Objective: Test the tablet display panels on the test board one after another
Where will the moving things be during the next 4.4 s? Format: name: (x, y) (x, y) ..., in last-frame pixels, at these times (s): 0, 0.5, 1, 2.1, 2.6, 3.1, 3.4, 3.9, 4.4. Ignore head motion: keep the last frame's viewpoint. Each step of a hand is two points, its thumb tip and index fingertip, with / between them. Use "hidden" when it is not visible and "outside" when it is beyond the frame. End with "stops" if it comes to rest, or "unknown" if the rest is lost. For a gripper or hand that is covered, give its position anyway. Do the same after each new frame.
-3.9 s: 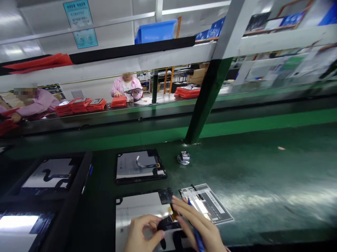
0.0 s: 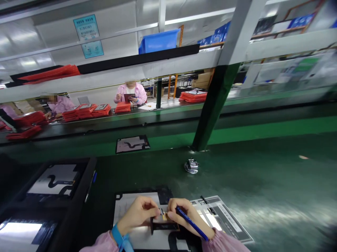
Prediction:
tablet display panel: (147, 221) (147, 220) (147, 220) (148, 222) (145, 217) (142, 212) (137, 195) (138, 191) (139, 188)
blue pen: (192, 223) (189, 225) (188, 226) (186, 231) (234, 221) (223, 219) (223, 218) (177, 200) (171, 199)
orange test ribbon cable: (165, 216) (167, 218) (168, 219) (167, 212) (180, 217) stops
left hand: (163, 210)/(157, 215) (166, 214)/(160, 219) (164, 216)/(162, 221) (164, 215)/(161, 214) unknown
right hand: (167, 212)/(176, 217) (166, 211)/(174, 213) (163, 216)/(173, 216) (166, 209)/(167, 208) (219, 204)/(212, 201) (208, 205)/(204, 201) (206, 205)/(205, 200) (163, 187)/(167, 176) (161, 193)/(167, 173)

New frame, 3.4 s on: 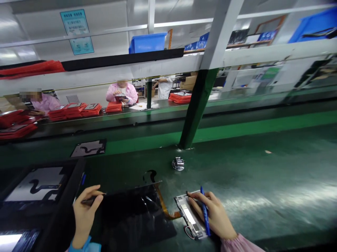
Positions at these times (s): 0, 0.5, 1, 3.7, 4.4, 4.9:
tablet display panel: (125, 196) (128, 192) (129, 188) (139, 196) (137, 192) (139, 197)
blue pen: (205, 211) (165, 197) (159, 197) (155, 169) (168, 179) (173, 180)
left hand: (101, 193)/(98, 188) (95, 191)/(100, 181) unknown
right hand: (190, 200)/(190, 196) (152, 186)/(155, 175) (150, 192)/(155, 172) (137, 163)/(137, 163) (153, 170)/(166, 176) (162, 169)/(171, 177)

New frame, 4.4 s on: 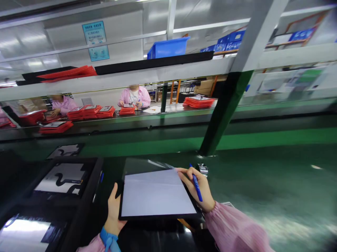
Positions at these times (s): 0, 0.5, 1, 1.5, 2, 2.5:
blue pen: (196, 183) (201, 185) (213, 188) (157, 203) (210, 207) (211, 218)
left hand: (122, 184)/(132, 185) (124, 184)/(134, 184) (132, 194)/(131, 187) (132, 201)/(131, 188) (121, 199)/(127, 186) (121, 196)/(130, 187)
right hand: (178, 172)/(192, 180) (187, 172)/(198, 182) (197, 173)/(201, 181) (156, 196)/(147, 187) (197, 200)/(195, 192) (192, 203)/(195, 205)

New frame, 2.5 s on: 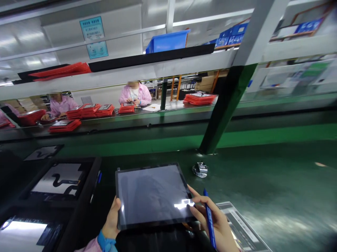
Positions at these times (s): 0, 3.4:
tablet display panel: (155, 196) (155, 236)
blue pen: (210, 220) outside
left hand: (117, 197)/(127, 187) (106, 242)/(133, 226)
right hand: (190, 205)/(193, 206) (229, 248)/(200, 241)

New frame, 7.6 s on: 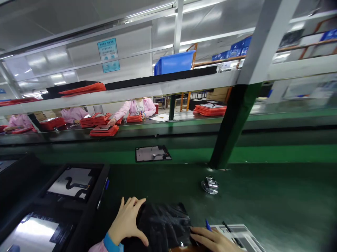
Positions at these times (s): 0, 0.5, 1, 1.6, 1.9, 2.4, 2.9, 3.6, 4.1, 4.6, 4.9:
tablet display panel: (158, 224) (164, 227) (166, 247) (164, 246) (163, 239) (164, 241) (164, 241) (164, 241) (159, 230) (153, 219) (152, 203)
blue pen: (208, 225) outside outside outside outside outside outside outside outside (248, 250) (244, 249)
orange test ribbon cable: hidden hidden hidden (180, 239) (184, 239) (184, 241) (184, 243) (188, 243) (201, 241) stops
left hand: (152, 247)/(146, 200) (137, 224)/(147, 223) unknown
right hand: (211, 249)/(186, 233) (225, 239)/(215, 227) (195, 236)/(187, 225) (183, 241)/(194, 249) (185, 231)/(194, 237) (185, 232)/(194, 239) (182, 234)/(192, 242) (189, 229)/(181, 219) (241, 231)/(235, 229) (231, 228)/(225, 226) (229, 228)/(222, 222)

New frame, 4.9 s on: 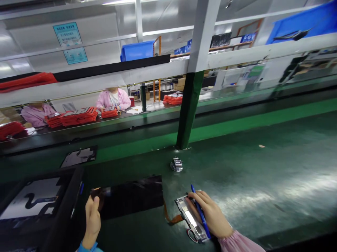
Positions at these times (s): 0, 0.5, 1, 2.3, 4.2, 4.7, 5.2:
tablet display panel: (128, 198) (129, 198) (128, 197) (133, 199) hidden (136, 198) (137, 197)
blue pen: (201, 212) (200, 214) (200, 210) (173, 209) hidden (133, 163) (169, 186)
left hand: (96, 193)/(101, 189) (97, 197)/(101, 190) (99, 195)/(99, 185) (114, 202)/(106, 192) unknown
right hand: (190, 199)/(185, 196) (188, 199)/(185, 198) (187, 194)/(183, 195) (158, 202)/(161, 182) unknown

